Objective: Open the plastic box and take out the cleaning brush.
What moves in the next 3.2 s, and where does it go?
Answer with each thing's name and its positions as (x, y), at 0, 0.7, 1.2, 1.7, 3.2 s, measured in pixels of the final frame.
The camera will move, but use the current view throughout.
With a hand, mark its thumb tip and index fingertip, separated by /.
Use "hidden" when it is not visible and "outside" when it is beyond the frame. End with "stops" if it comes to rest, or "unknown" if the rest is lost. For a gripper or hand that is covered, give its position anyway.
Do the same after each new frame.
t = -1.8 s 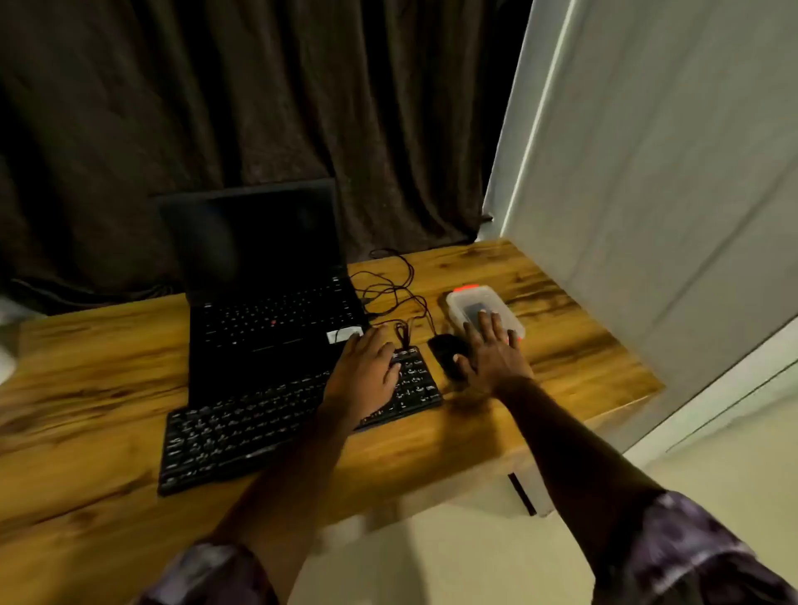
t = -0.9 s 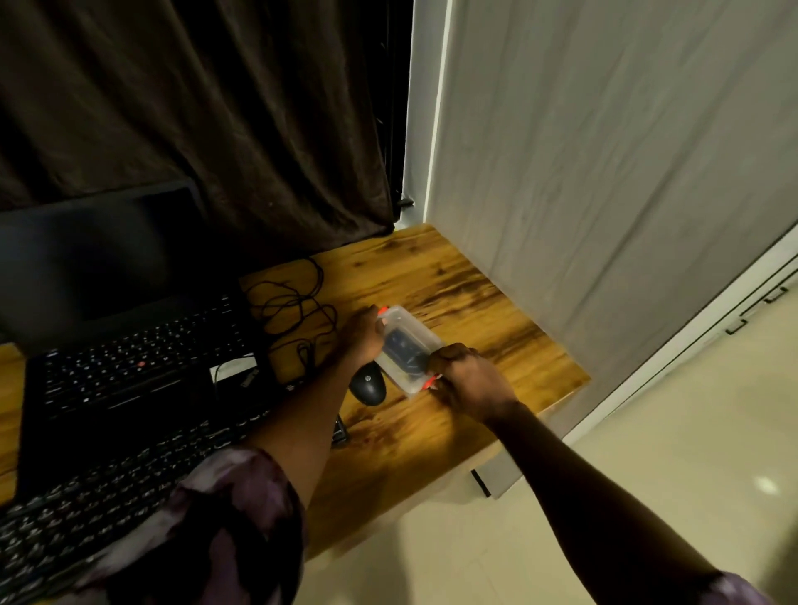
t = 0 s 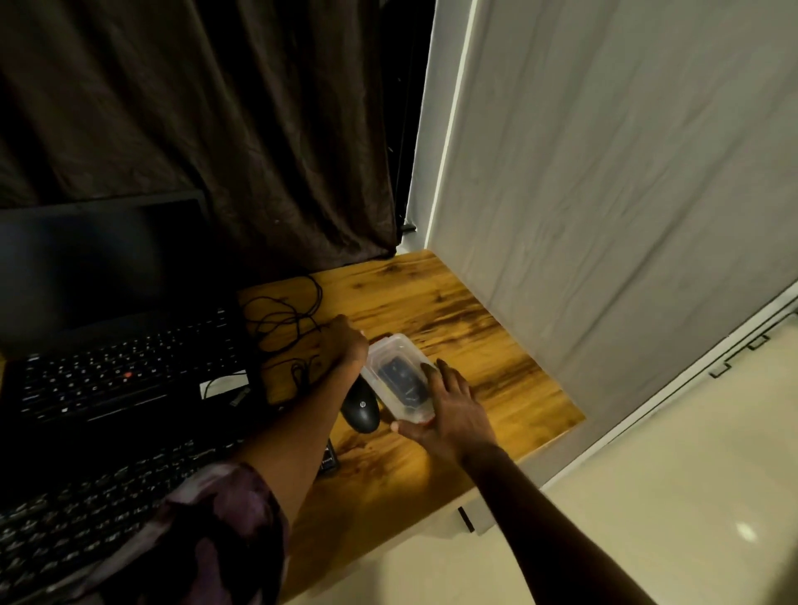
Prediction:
clear plastic lid: (404, 375) (442, 341) (453, 378) (450, 368) (450, 368)
black cleaning brush: (403, 380) (403, 380) (403, 380) (386, 375) outside
left hand: (358, 332)/(347, 331) (366, 327)/(370, 350) (374, 330)/(374, 348) (362, 378)/(364, 356) (113, 452)/(111, 416)
right hand: (395, 425)/(426, 363) (469, 343)/(443, 350) (484, 370)/(485, 388) (385, 385)/(403, 365) (124, 438)/(126, 417)

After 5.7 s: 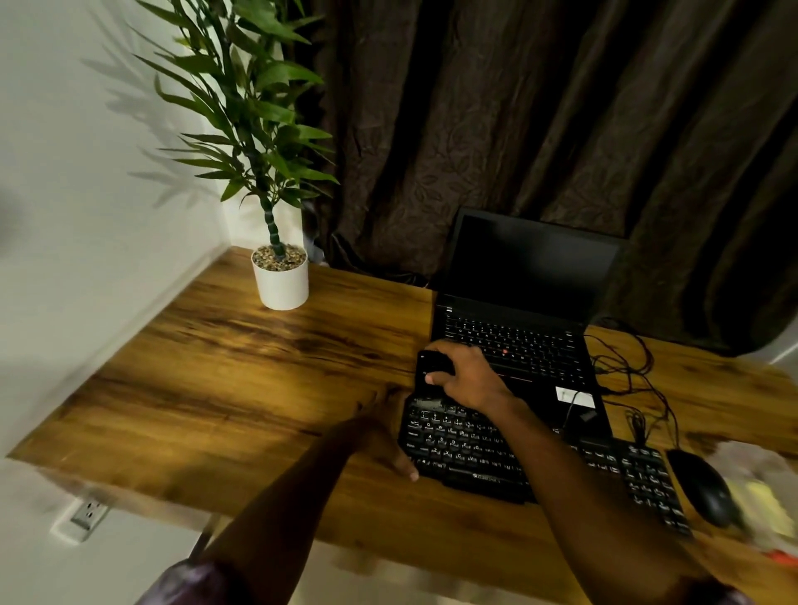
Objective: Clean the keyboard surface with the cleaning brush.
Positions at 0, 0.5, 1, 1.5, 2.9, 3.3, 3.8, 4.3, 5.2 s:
black cleaning brush: (433, 374) (444, 376) (460, 382) (468, 383) (471, 386) (500, 392) (508, 394) (494, 390) (545, 404)
left hand: (427, 486)/(411, 411) (419, 481)/(415, 390) (416, 477)/(419, 387) (416, 479)/(417, 386) (414, 480)/(414, 388) (413, 480)/(420, 391) stops
right hand: (429, 378)/(421, 353) (439, 381)/(434, 354) (456, 385)/(449, 356) (465, 386)/(458, 357) (467, 391)/(460, 361) (494, 398)/(489, 367) (505, 400)/(499, 368) (492, 394)/(486, 364) (546, 410)/(538, 378)

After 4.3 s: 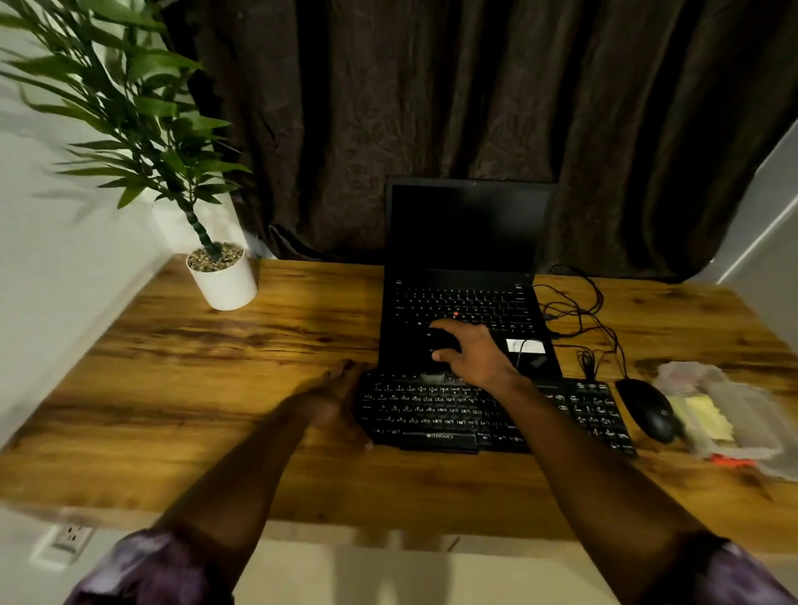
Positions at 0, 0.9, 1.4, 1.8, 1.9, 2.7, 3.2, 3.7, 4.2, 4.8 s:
black cleaning brush: (439, 352) (489, 356) (494, 357) (474, 354) (484, 355) (512, 356) (480, 354) (489, 354) (489, 354) (448, 352)
right hand: (437, 356)/(429, 328) (491, 362)/(480, 333) (498, 363)/(485, 334) (476, 360)/(464, 336) (488, 361)/(476, 336) (517, 362)/(506, 333) (482, 360)/(472, 334) (491, 359)/(485, 333) (491, 361)/(482, 336) (449, 359)/(438, 334)

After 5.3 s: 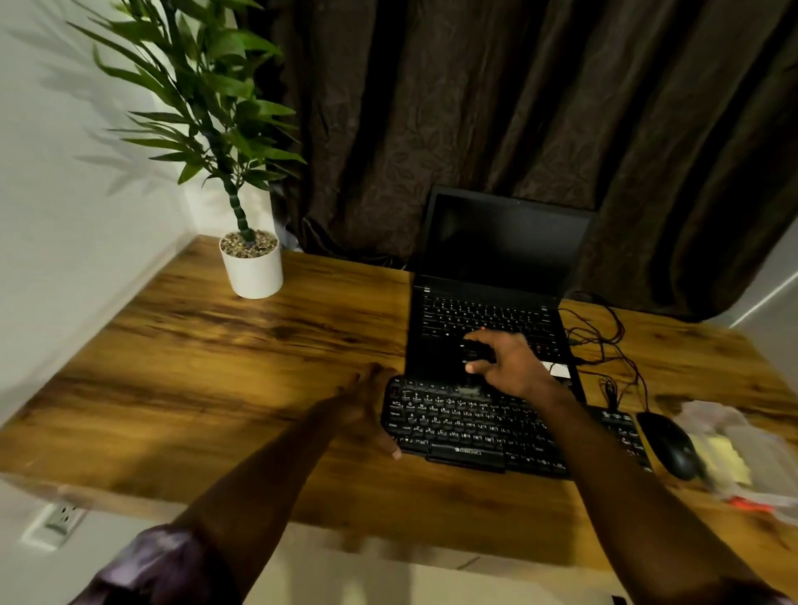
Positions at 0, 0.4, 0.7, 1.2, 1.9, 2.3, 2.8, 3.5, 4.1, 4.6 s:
black cleaning brush: (473, 363) (442, 362) (425, 359) (408, 357) (400, 368) (417, 368) (426, 370) (436, 371) (445, 373) (468, 376)
right hand: (468, 370)/(462, 340) (437, 368)/(431, 338) (421, 365)/(413, 335) (405, 360)/(402, 334) (399, 375)/(392, 348) (408, 376)/(403, 343) (422, 376)/(414, 343) (432, 374)/(427, 342) (444, 377)/(435, 346) (468, 382)/(458, 352)

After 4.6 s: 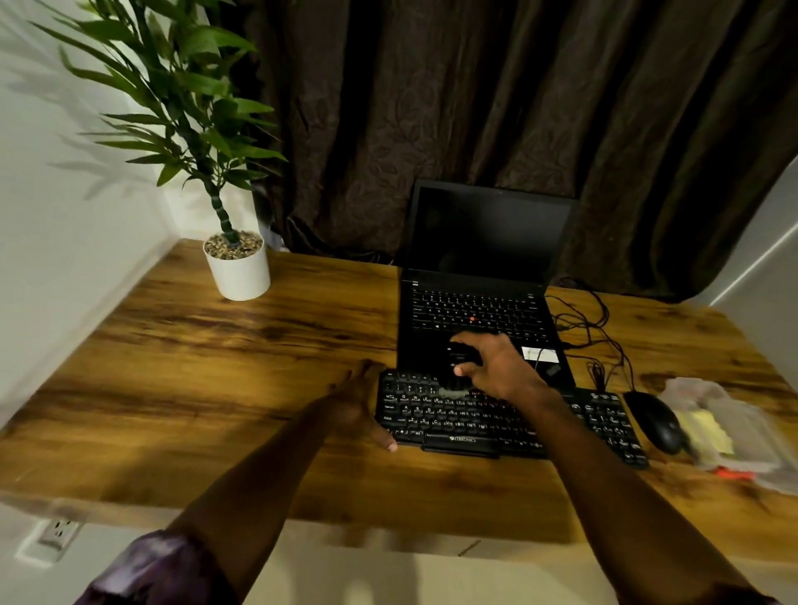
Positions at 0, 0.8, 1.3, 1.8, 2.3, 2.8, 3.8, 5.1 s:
black cleaning brush: (459, 365) (453, 367) (479, 369) (486, 366) (480, 366) (480, 365) (531, 374) (558, 378)
right hand: (460, 370)/(449, 342) (454, 371)/(443, 344) (477, 372)/(469, 342) (486, 372)/(479, 342) (480, 370)/(475, 341) (482, 372)/(473, 343) (529, 382)/(526, 351) (563, 382)/(560, 354)

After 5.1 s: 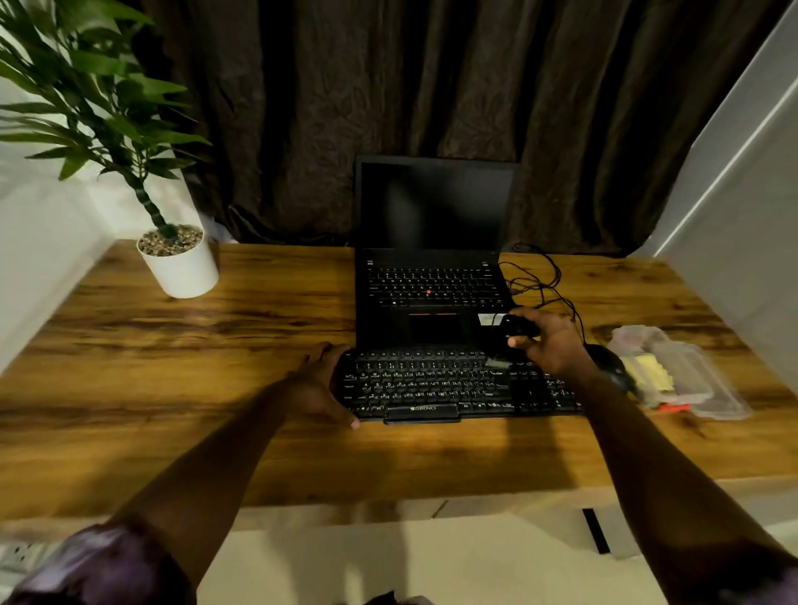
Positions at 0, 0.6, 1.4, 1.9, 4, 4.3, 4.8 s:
black cleaning brush: (509, 339) (510, 337) (478, 333) (501, 337) (467, 349) (490, 348) (464, 348)
right hand: (513, 343)/(509, 316) (510, 339)/(513, 313) (476, 337)/(474, 309) (508, 342)/(499, 316) (472, 352)/(462, 322) (493, 352)/(482, 323) (471, 352)/(459, 323)

